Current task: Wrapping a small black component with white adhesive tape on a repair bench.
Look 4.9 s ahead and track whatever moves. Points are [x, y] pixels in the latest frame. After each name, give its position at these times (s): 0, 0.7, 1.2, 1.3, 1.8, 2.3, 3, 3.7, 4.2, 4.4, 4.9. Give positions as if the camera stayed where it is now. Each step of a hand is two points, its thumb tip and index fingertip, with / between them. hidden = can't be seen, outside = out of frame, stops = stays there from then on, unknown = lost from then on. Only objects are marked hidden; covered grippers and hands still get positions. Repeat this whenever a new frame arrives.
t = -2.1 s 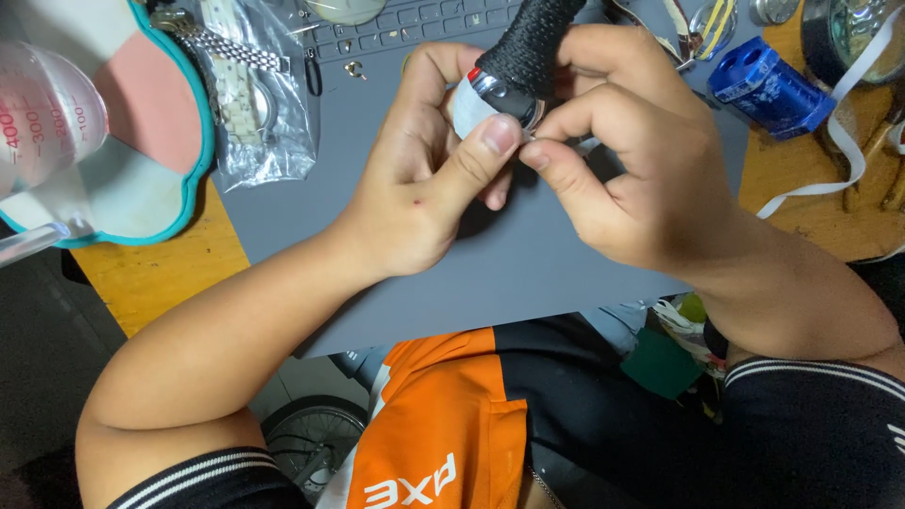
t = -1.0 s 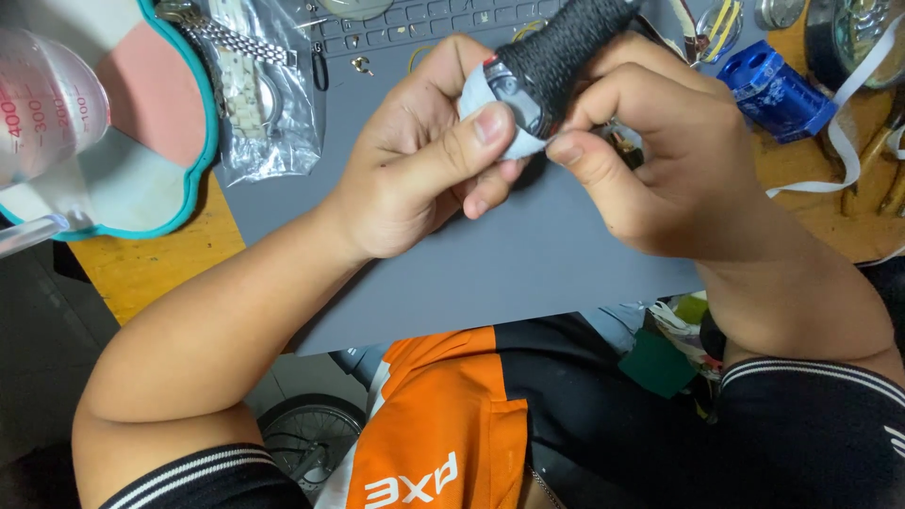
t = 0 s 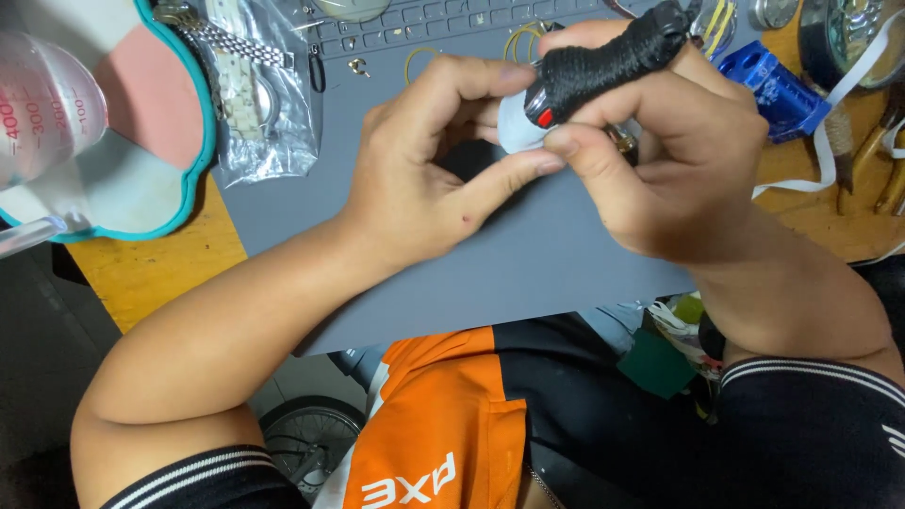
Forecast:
black cord-wrapped component: [583, 78] [560, 71] [572, 68] [571, 69] [571, 84] [578, 130] [552, 65] [558, 78] [526, 62] [536, 67] [554, 94]
white tape strip: [518, 127] [536, 120] [546, 121] [545, 121] [541, 140] [532, 186] [532, 105] [521, 126] [542, 125] [537, 132] [526, 163]
left hand: [554, 164]/[522, 84] [516, 140]/[528, 94] [513, 134]/[536, 101] [512, 134]/[537, 107] [503, 138]/[551, 100] [496, 159]/[561, 190] [535, 143]/[528, 43] [556, 186]/[542, 67] [518, 116]/[527, 58] [521, 117]/[540, 89] [504, 131]/[535, 154]
right hand: [557, 120]/[572, 133] [571, 116]/[586, 128] [583, 118]/[601, 136] [582, 117]/[602, 135] [578, 134]/[606, 145] [591, 196]/[590, 198] [571, 115]/[578, 118] [561, 120]/[582, 129] [557, 124]/[569, 123] [561, 131]/[567, 124] [560, 159]/[588, 116]

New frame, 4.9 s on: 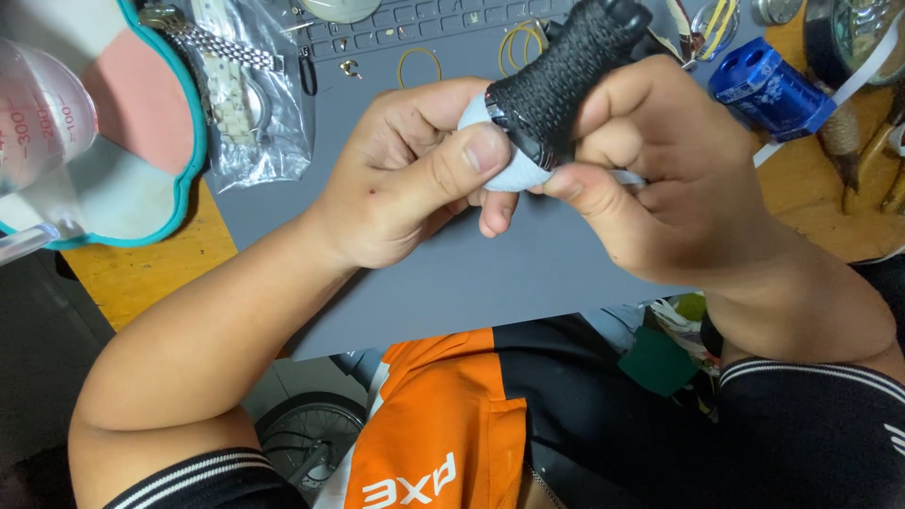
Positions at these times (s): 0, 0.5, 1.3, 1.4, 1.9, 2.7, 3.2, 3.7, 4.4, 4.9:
black cord-wrapped component: [549, 102] [570, 131] [575, 102] [566, 96] [560, 79] [553, 75] [559, 99] [573, 97] [547, 71] [555, 71]
white tape strip: [520, 173] [509, 183] [510, 149] [504, 144] [521, 119] [526, 120] [526, 156] [535, 146] [523, 107] [524, 112]
left hand: [495, 145]/[529, 164] [476, 134]/[522, 205] [556, 203]/[508, 95] [547, 180]/[511, 100] [521, 148]/[521, 92] [498, 138]/[521, 98] [486, 143]/[548, 150] [501, 110]/[557, 105] [527, 149]/[526, 61] [513, 144]/[539, 77]
right hand: [556, 166]/[585, 122] [539, 201]/[549, 85] [540, 147]/[540, 116] [547, 136]/[546, 68] [572, 131]/[568, 146] [577, 124]/[580, 152] [578, 149]/[558, 55] [574, 144]/[555, 69] [574, 112]/[524, 61] [569, 115]/[546, 95]

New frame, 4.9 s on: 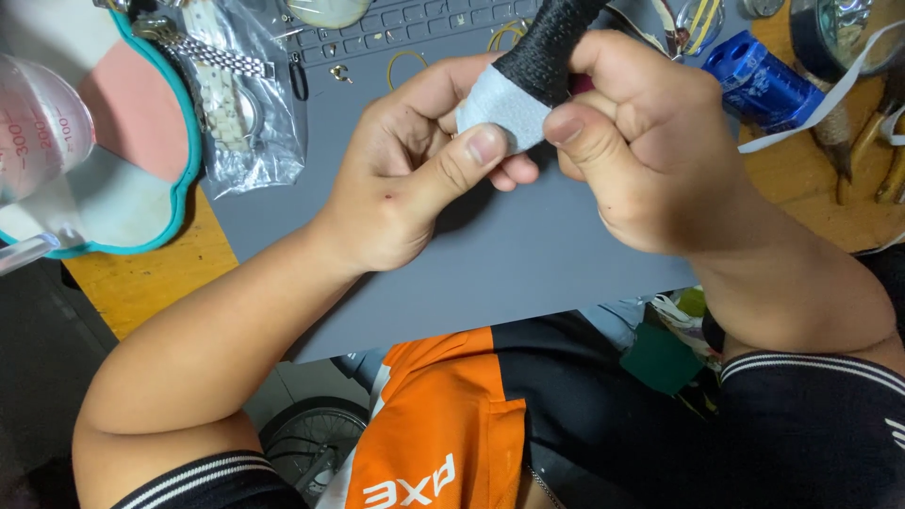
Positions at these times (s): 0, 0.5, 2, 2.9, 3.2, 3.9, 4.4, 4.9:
black cord-wrapped component: [534, 68] [513, 80] [574, 95] [539, 78] [529, 84] [551, 136] [575, 77] [527, 85]
white tape strip: [506, 109] [475, 110] [517, 134] [498, 124] [480, 123] [507, 178] [522, 112] [490, 123]
left hand: [494, 140]/[520, 75] [494, 130]/[488, 99] [542, 197]/[482, 74] [509, 164]/[501, 98] [516, 149]/[492, 99] [476, 156]/[501, 168] [532, 199]/[483, 53] [516, 161]/[496, 80]
right hand: [550, 111]/[529, 92] [530, 125]/[516, 101] [557, 157]/[545, 51] [555, 121]/[542, 57] [539, 121]/[533, 70] [558, 184]/[549, 174] [561, 136]/[554, 38] [555, 119]/[514, 58]

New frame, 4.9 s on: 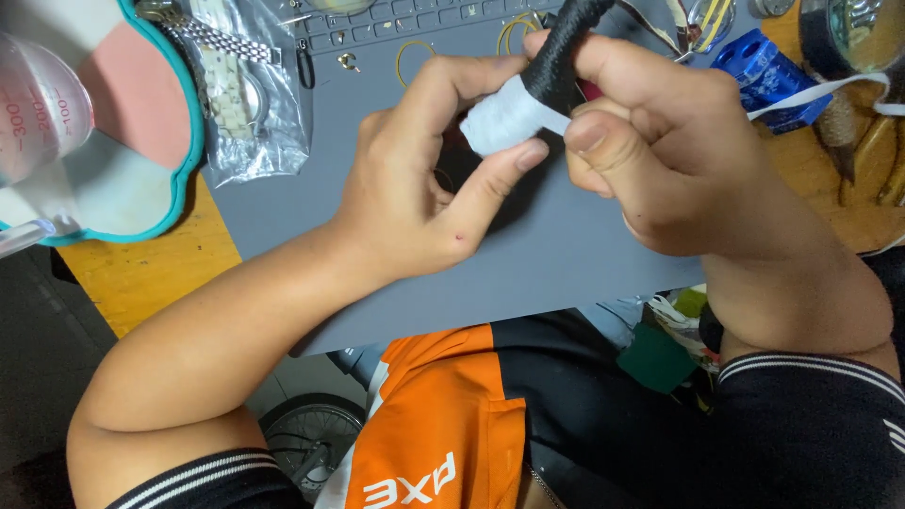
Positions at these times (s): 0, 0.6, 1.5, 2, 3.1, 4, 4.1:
black cord-wrapped component: [546, 78] [546, 70] [536, 78] [563, 139] [562, 86] [567, 101] [561, 89]
white tape strip: [506, 116] [517, 105] [530, 135] [517, 199] [528, 129] [527, 142] [525, 133]
left hand: [532, 154]/[515, 72] [521, 134]/[528, 87] [508, 123]/[521, 86] [496, 171]/[591, 104] [513, 146]/[536, 92] [506, 122]/[531, 106] [503, 115]/[523, 91]
right hand: [574, 113]/[531, 50] [578, 106]/[545, 93] [571, 117]/[558, 96] [572, 202]/[524, 108] [583, 123]/[577, 143] [565, 142]/[544, 99] [561, 139]/[560, 163]

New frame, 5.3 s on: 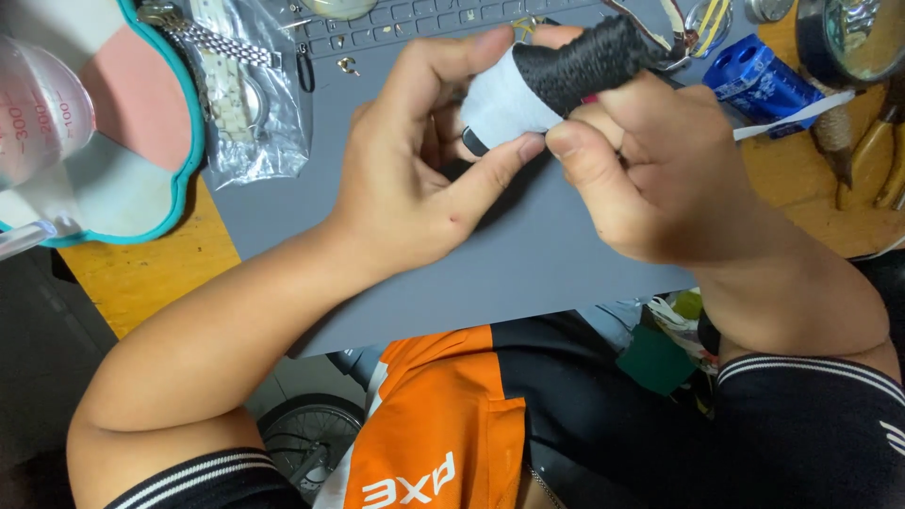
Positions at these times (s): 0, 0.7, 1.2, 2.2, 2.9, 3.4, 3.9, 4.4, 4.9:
black cord-wrapped component: [554, 78] [570, 87] [546, 75] [548, 114] [580, 100] [569, 92] [556, 78] [584, 96] [558, 97]
white tape strip: [502, 106] [536, 129] [506, 111] [509, 170] [512, 118] [517, 117] [525, 124] [540, 119] [523, 143]
left hand: [536, 144]/[502, 47] [506, 121]/[536, 92] [526, 137]/[533, 56] [484, 116]/[519, 135] [535, 159]/[515, 55] [509, 148]/[556, 86] [494, 127]/[526, 138] [520, 148]/[548, 115] [541, 192]/[532, 156]
right hand: [565, 121]/[545, 42] [564, 131]/[552, 80] [568, 115]/[560, 76] [558, 161]/[543, 57] [558, 147]/[572, 46] [572, 134]/[583, 172] [562, 144]/[543, 105] [555, 164]/[555, 140] [567, 147]/[529, 82]

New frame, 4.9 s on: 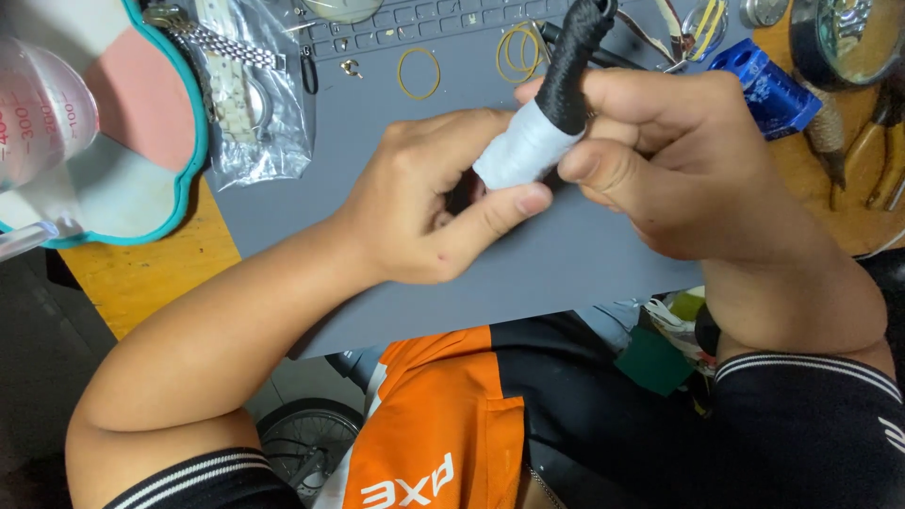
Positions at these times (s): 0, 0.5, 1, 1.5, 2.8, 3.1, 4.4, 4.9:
black cord-wrapped component: [557, 103] [576, 91] [575, 66] [593, 77] [566, 126] [571, 76] [515, 55] [518, 106]
white tape strip: [523, 147] [545, 134] [532, 106] [540, 103] [542, 177] [534, 111] [498, 101] [491, 142]
left hand: [541, 195]/[532, 160] [514, 169]/[528, 215] [534, 159]/[487, 65] [501, 127]/[551, 123] [502, 167]/[541, 198] [546, 177]/[535, 58] [518, 120]/[489, 128] [514, 169]/[499, 161]
right hand: [566, 152]/[528, 89] [589, 162]/[548, 159] [567, 136]/[584, 150] [567, 135]/[553, 156] [578, 178]/[552, 112] [567, 127]/[564, 60] [663, 27]/outside unknown

